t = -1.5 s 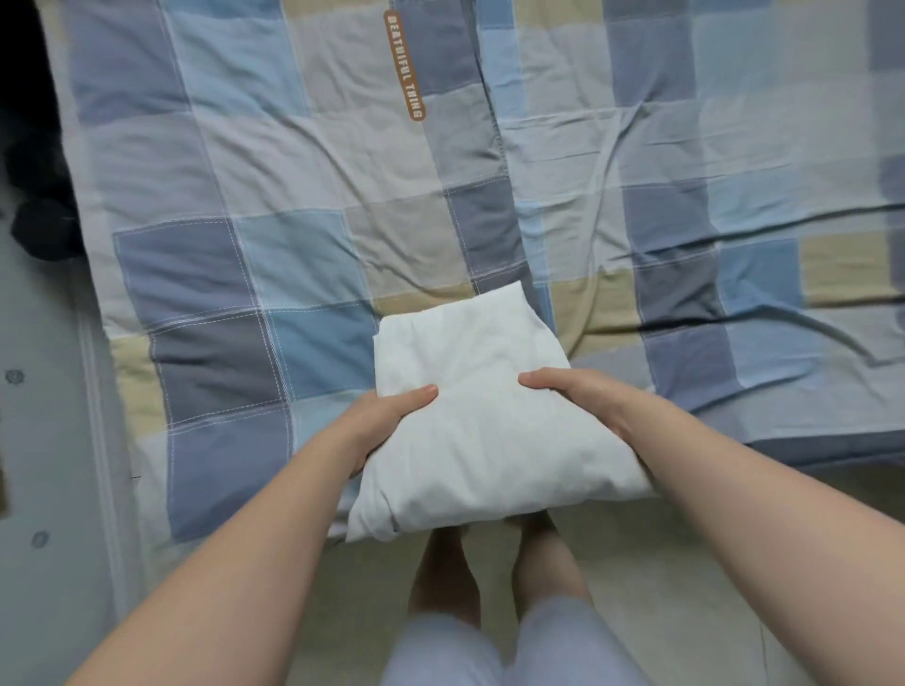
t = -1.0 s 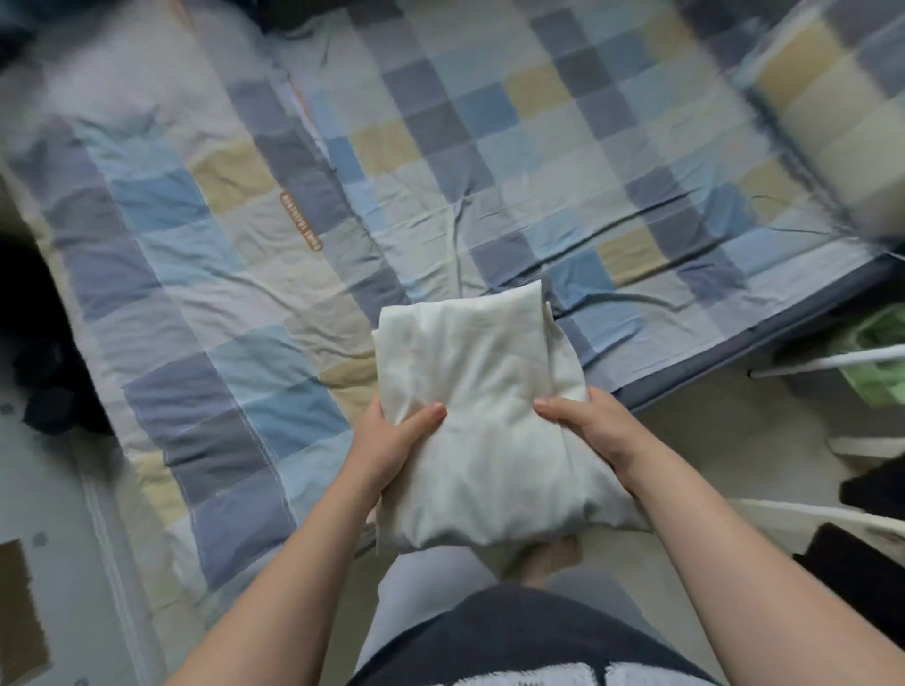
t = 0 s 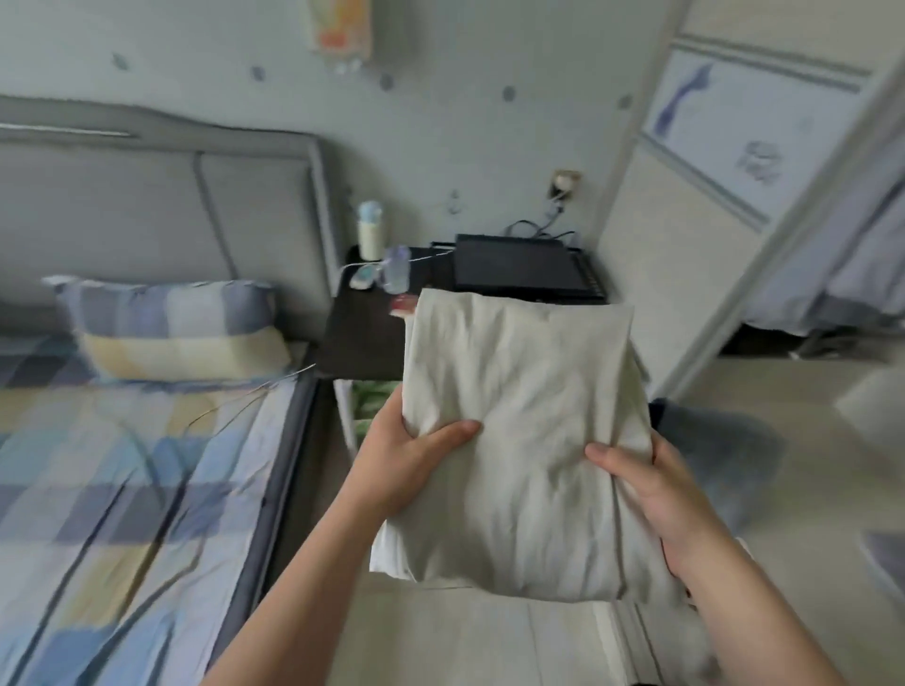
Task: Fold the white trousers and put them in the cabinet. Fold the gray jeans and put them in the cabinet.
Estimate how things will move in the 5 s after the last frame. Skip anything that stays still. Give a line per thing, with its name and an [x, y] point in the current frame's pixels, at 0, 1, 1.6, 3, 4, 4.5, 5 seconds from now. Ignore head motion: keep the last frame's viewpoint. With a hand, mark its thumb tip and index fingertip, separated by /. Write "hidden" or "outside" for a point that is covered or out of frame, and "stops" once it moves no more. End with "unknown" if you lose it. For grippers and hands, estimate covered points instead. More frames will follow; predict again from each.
white trousers: [520, 446] outside outside outside stops
gray jeans: [724, 460] [724, 460] [724, 460] [724, 460] [724, 460] [635, 469] [627, 473]
left hand: [475, 425]/[445, 390] outside outside [875, 589]/[890, 574] [755, 461]/[763, 450] [635, 436]/[632, 408] [617, 394]/[606, 402]
right hand: [581, 456]/[584, 422] outside outside outside [791, 489]/[810, 466] [658, 442]/[682, 423] [695, 424]/[707, 439]

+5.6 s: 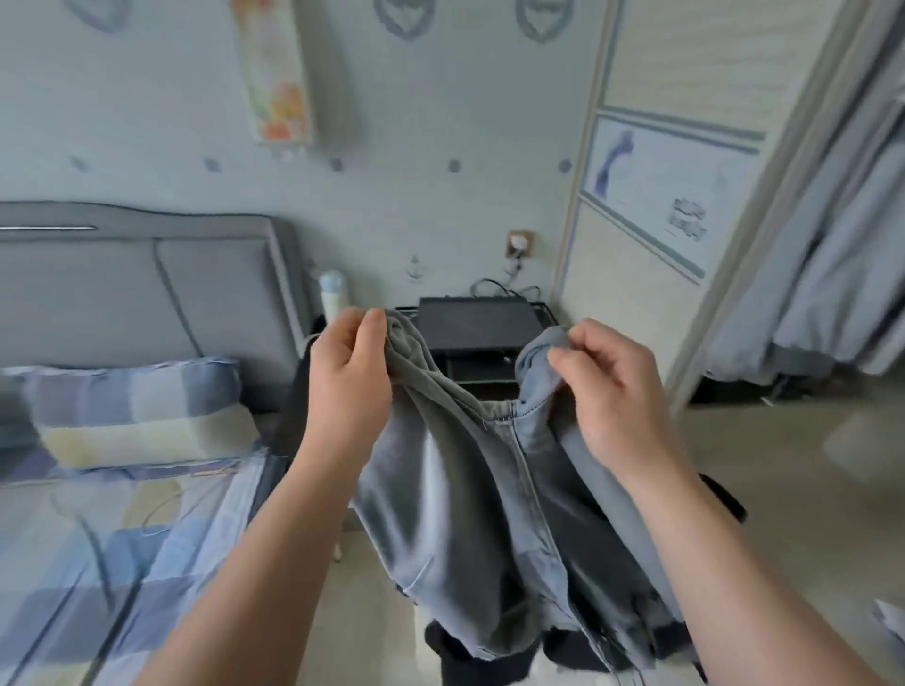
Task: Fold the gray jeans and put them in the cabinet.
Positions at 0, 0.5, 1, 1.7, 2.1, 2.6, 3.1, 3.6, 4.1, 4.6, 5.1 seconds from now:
gray jeans: [509, 502] outside outside outside outside outside outside outside outside outside outside
left hand: [377, 314]/[381, 350] outside outside outside outside outside outside unknown
right hand: [552, 349]/[574, 380] outside outside outside outside outside outside outside outside outside outside

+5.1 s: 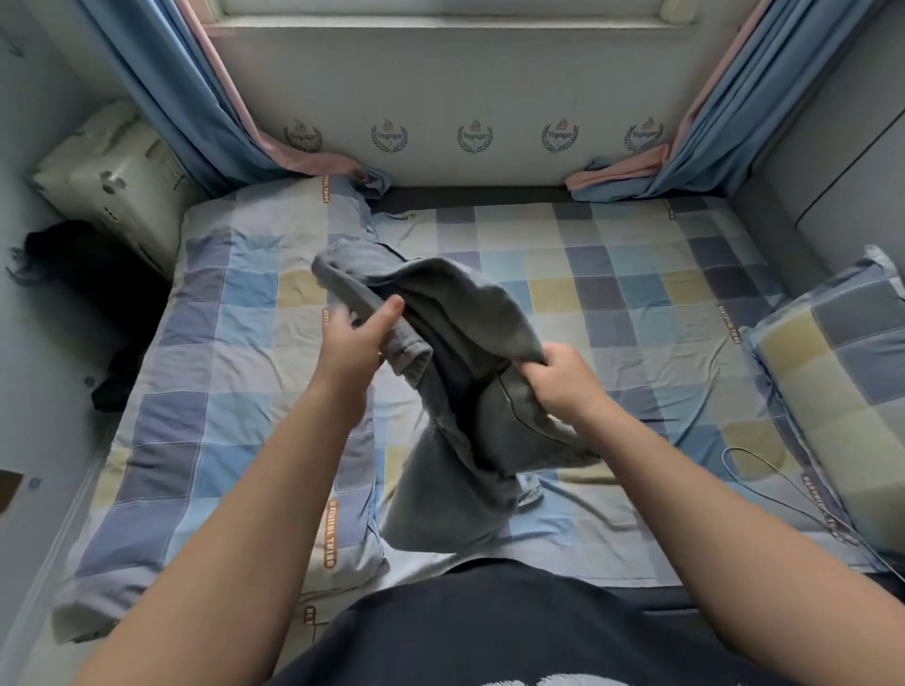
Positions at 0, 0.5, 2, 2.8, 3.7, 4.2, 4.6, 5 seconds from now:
gray jeans: [460, 396] [527, 449] [468, 409] [460, 475] [456, 480] [452, 477] [446, 461] [455, 322]
left hand: [397, 300]/[385, 297] [516, 418]/[496, 392] [422, 426]/[416, 399] [443, 414]/[469, 406] [283, 501]/[290, 489] [308, 469]/[315, 460] [303, 409]/[304, 421] [251, 125]/[257, 128]
right hand: [520, 362]/[529, 381] [504, 307]/[503, 306] [504, 278]/[521, 282] [494, 430]/[482, 416] [640, 453]/[624, 423] [588, 430]/[579, 431] [602, 392]/[601, 383] [638, 116]/[663, 125]

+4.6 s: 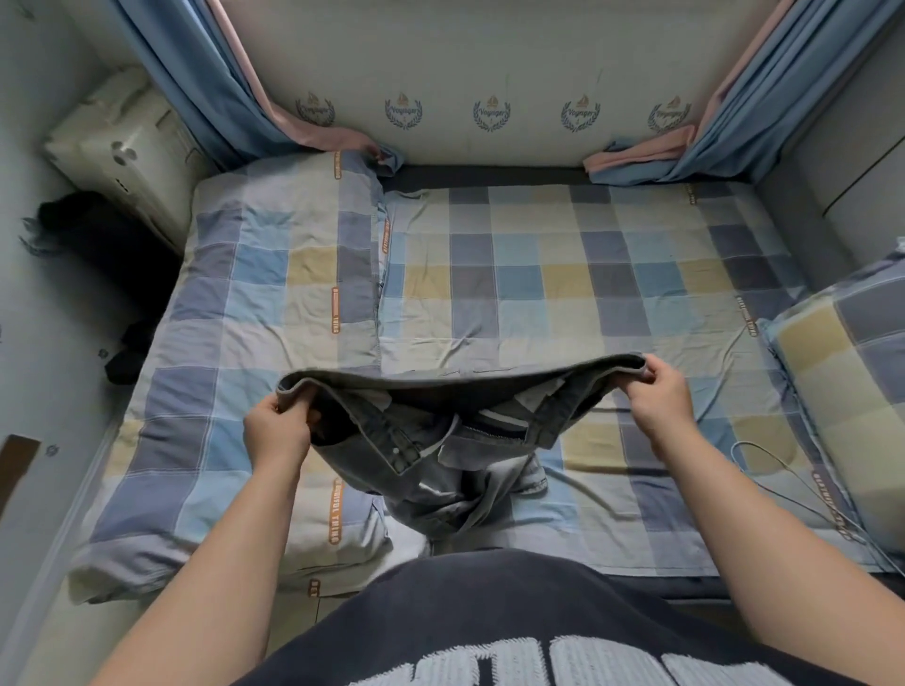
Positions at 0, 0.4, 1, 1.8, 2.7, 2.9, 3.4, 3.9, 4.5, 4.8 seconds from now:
gray jeans: [452, 446] [467, 316] outside outside outside outside outside [143, 4] [380, 284] [389, 333]
left hand: [311, 389]/[311, 401] [261, 93]/[267, 97] outside unknown
right hand: [614, 382]/[613, 372] [669, 90]/[696, 100] unknown

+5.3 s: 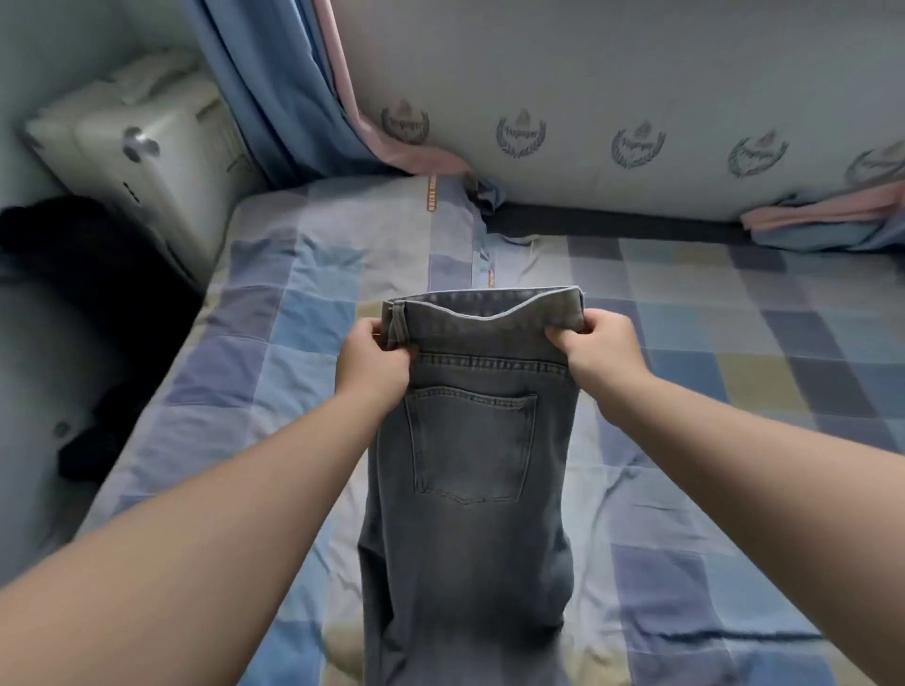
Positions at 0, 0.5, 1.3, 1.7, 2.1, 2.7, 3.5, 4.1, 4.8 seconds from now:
gray jeans: [470, 509] [448, 591] [448, 591] [448, 591] [481, 663] outside outside outside outside
left hand: [412, 346]/[399, 332] [450, 481]/[425, 434] outside outside outside unknown
right hand: [547, 327]/[548, 339] [506, 467]/[520, 423] outside outside outside unknown

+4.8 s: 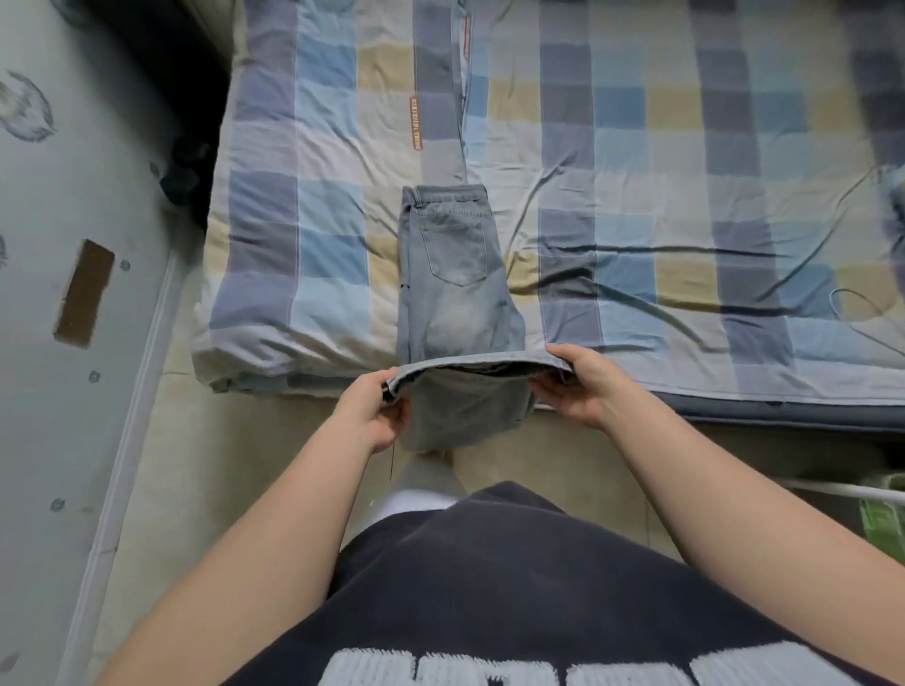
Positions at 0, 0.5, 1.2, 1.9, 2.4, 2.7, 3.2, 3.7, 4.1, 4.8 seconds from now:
gray jeans: [460, 332] [451, 239] [452, 277] [450, 285] [456, 304] [457, 311] [459, 253] [452, 260] [451, 261] [473, 283]
left hand: [402, 375]/[405, 373] [405, 201]/[403, 190] [417, 251]/[419, 254] [438, 349]/[425, 344] [435, 378]/[425, 377] [429, 375]/[426, 376] [401, 228]/[420, 236] [443, 266]/[430, 239] [432, 254]/[398, 234] [437, 269]/[430, 275]
right hand: [541, 351]/[536, 355] [515, 179]/[513, 177] [498, 250]/[496, 252] [496, 355]/[511, 364] [509, 385]/[513, 387] [521, 368]/[525, 371] [513, 229]/[510, 236] [481, 262]/[492, 247] [481, 261]/[508, 249] [511, 266]/[513, 279]

